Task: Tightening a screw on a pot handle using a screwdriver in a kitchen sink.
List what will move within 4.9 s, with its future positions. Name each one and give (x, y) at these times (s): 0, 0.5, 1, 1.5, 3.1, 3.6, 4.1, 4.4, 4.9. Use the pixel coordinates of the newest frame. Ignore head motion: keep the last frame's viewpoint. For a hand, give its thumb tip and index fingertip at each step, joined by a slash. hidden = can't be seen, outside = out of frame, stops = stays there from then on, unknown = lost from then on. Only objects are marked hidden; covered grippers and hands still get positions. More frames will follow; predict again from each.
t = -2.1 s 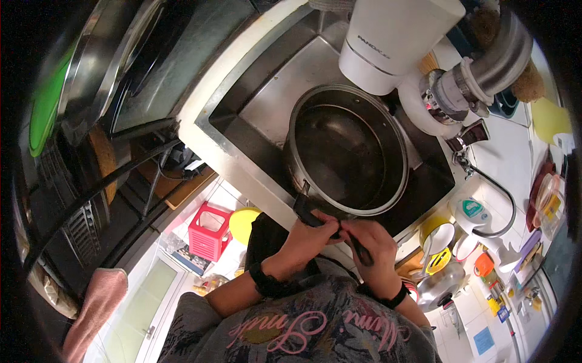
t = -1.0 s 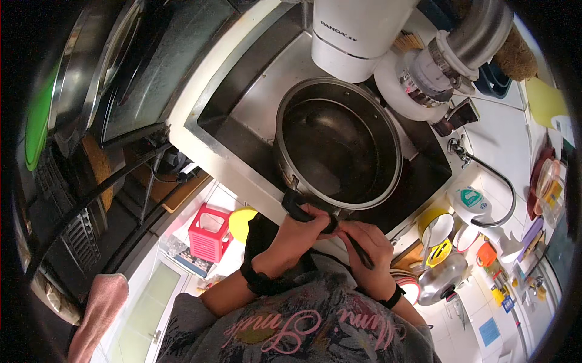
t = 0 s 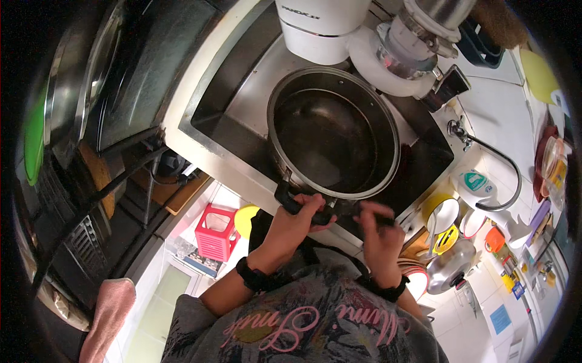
black-handled flat blade tool: (367, 214) (343, 256) (353, 243) (344, 246) (350, 248) (348, 253) (341, 236) (342, 228) (337, 233)
left hand: (319, 198)/(318, 206) (309, 194)/(321, 202) (311, 196)/(323, 204) (311, 196)/(321, 202) (310, 192)/(320, 201) (311, 192)/(320, 201) (313, 193)/(321, 201) (312, 191)/(321, 197) (310, 188)/(322, 194)
right hand: (362, 214)/(364, 205) (341, 246)/(341, 233) (348, 236)/(346, 225) (344, 247)/(338, 223) (351, 250)/(345, 222) (348, 249)/(339, 224) (349, 238)/(336, 217) (346, 231)/(333, 214) (341, 228)/(332, 213)

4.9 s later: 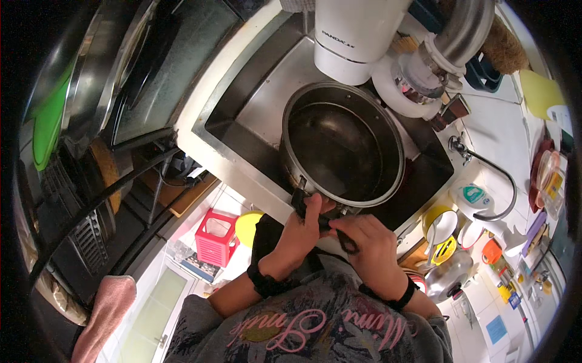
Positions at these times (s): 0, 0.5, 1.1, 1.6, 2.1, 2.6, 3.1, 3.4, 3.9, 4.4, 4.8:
steel pot with black handles: (342, 147) (346, 146) (359, 146) (368, 146) (362, 146) (358, 149) (360, 146) (360, 145) (361, 145) stops
black-handled flat blade tool: (344, 239) (362, 257) (372, 261) (405, 216) (393, 185) (383, 193) (384, 195) (388, 190) (393, 207) (382, 254) (379, 256)
left hand: (319, 196)/(328, 202) (325, 213)/(328, 209) (330, 203)/(332, 204) (341, 192)/(343, 194) (338, 205)/(340, 204) (337, 212)/(342, 211) (341, 212)/(345, 211) (340, 211)/(345, 209) (340, 209)/(345, 209) stops
right hand: (347, 234)/(340, 220) (355, 246)/(362, 234) (356, 248)/(371, 234) (410, 198)/(394, 206) (385, 170)/(371, 192) (375, 178)/(363, 199) (377, 180)/(364, 203) (379, 179)/(366, 200) (394, 193)/(377, 203) (371, 239)/(383, 224) (369, 239)/(385, 223)

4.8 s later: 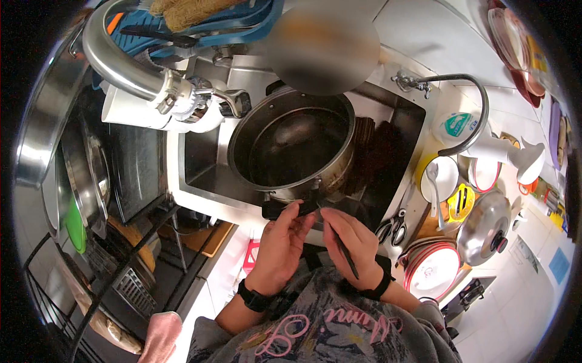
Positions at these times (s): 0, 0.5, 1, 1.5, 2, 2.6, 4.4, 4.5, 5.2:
steel pot with black handles: (293, 142) (293, 142) (286, 152) (285, 154) (282, 151) (282, 152) (280, 152) stops
black-handled flat blade tool: (340, 243) (342, 228) (307, 220) (291, 239) (281, 234) (277, 243) (272, 230) (276, 232) (291, 223)
left hand: (294, 206)/(304, 203) (293, 207)/(303, 204) (298, 225)/(280, 206) (297, 235)/(277, 206) (298, 235)/(275, 205) (296, 241)/(278, 209) (296, 239)/(276, 211) (296, 238)/(275, 211) (292, 231)/(272, 202)
right hand: (328, 229)/(329, 209) (331, 220)/(329, 200) (298, 218)/(289, 202) (300, 243)/(269, 222) (287, 237)/(261, 215) (286, 236)/(257, 214) (285, 239)/(259, 214) (286, 238)/(260, 212) (280, 224)/(274, 211)

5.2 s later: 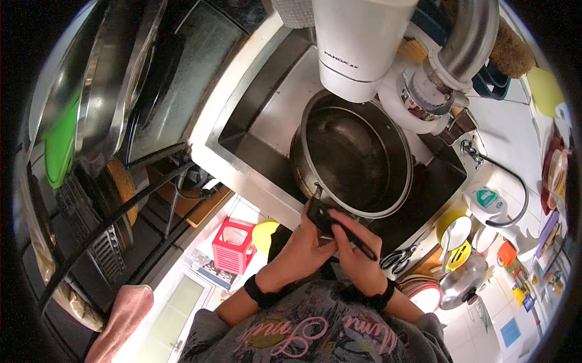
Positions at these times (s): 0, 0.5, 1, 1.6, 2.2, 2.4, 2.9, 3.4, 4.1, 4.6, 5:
steel pot with black handles: (353, 155) (353, 154) (338, 148) (353, 150) (359, 153) (359, 153) (360, 155) (361, 152) (360, 152) (357, 150) (356, 149)
black-handled flat blade tool: (350, 234) (351, 221) (375, 237) (381, 248) (386, 240) (384, 239) (376, 256) (376, 253) (382, 251) (387, 242) (386, 247)
left hand: (340, 241)/(323, 202) (343, 235)/(326, 196) (361, 229)/(338, 190) (351, 220)/(348, 189) (350, 227)/(350, 195) (350, 228)/(349, 197) (350, 232)/(349, 201) (353, 232)/(351, 203) (353, 231)/(352, 201) (353, 225)/(351, 197) (351, 222)/(349, 194)
right hand: (336, 232)/(335, 216) (340, 220)/(338, 203) (369, 234)/(356, 211) (369, 227)/(368, 215) (378, 245)/(373, 218) (374, 228)/(373, 213) (372, 254)/(362, 226) (373, 252)/(362, 224) (372, 235)/(371, 221) (368, 231)/(374, 220) (377, 226)/(379, 220)

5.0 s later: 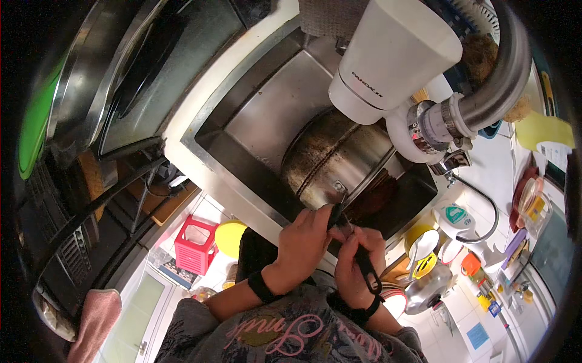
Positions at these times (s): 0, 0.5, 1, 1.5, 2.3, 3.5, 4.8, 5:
steel pot with black handles: (337, 161) (336, 159) (356, 175) (348, 204) (336, 183) (342, 185) stops
black-handled flat blade tool: (363, 259) (399, 225) (390, 237) (367, 278) (363, 247) (325, 284) (307, 270) (314, 279)
left hand: (326, 233)/(327, 205) (337, 229)/(333, 210) (347, 241)/(346, 224) (252, 246)/(248, 219) (284, 252)/(287, 226) (308, 271)/(303, 234) (310, 277)/(295, 228) (309, 275)/(291, 226)
right hand: (354, 239)/(357, 233) (396, 210)/(386, 209) (409, 199)/(394, 207) (373, 257)/(374, 270) (356, 238)/(356, 241) (323, 285)/(306, 266) (316, 290)/(303, 266) (317, 290)/(304, 266)

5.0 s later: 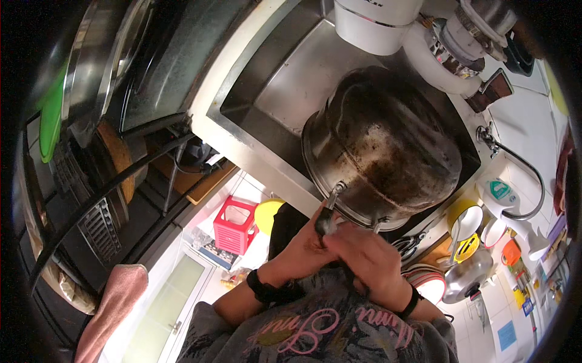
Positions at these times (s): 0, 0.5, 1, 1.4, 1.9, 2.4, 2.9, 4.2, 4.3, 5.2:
steel pot with black handles: (380, 148) (382, 147) (388, 151) (391, 153) (387, 147) (389, 150) (387, 148) (383, 146) (382, 146) (383, 151)
black-handled flat blade tool: (344, 252) (359, 258) (388, 283) (393, 288) (395, 269) (386, 274) (396, 266) (412, 238) (414, 235) (398, 226)
left hand: (342, 249)/(324, 195) (346, 247)/(331, 196) (355, 241)/(341, 193) (358, 243)/(338, 197) (346, 233)/(334, 190) (347, 237)/(334, 192) (347, 235)/(334, 190) (340, 234)/(331, 189) (340, 234)/(331, 189) (340, 239)/(324, 194)
right hand: (347, 265)/(333, 236) (357, 263)/(344, 233) (384, 283)/(381, 258) (388, 276)/(387, 257) (386, 260)/(391, 241) (385, 266)/(384, 243) (387, 262)/(388, 241) (384, 238)/(382, 231) (388, 237)/(385, 229) (374, 235)/(376, 235)

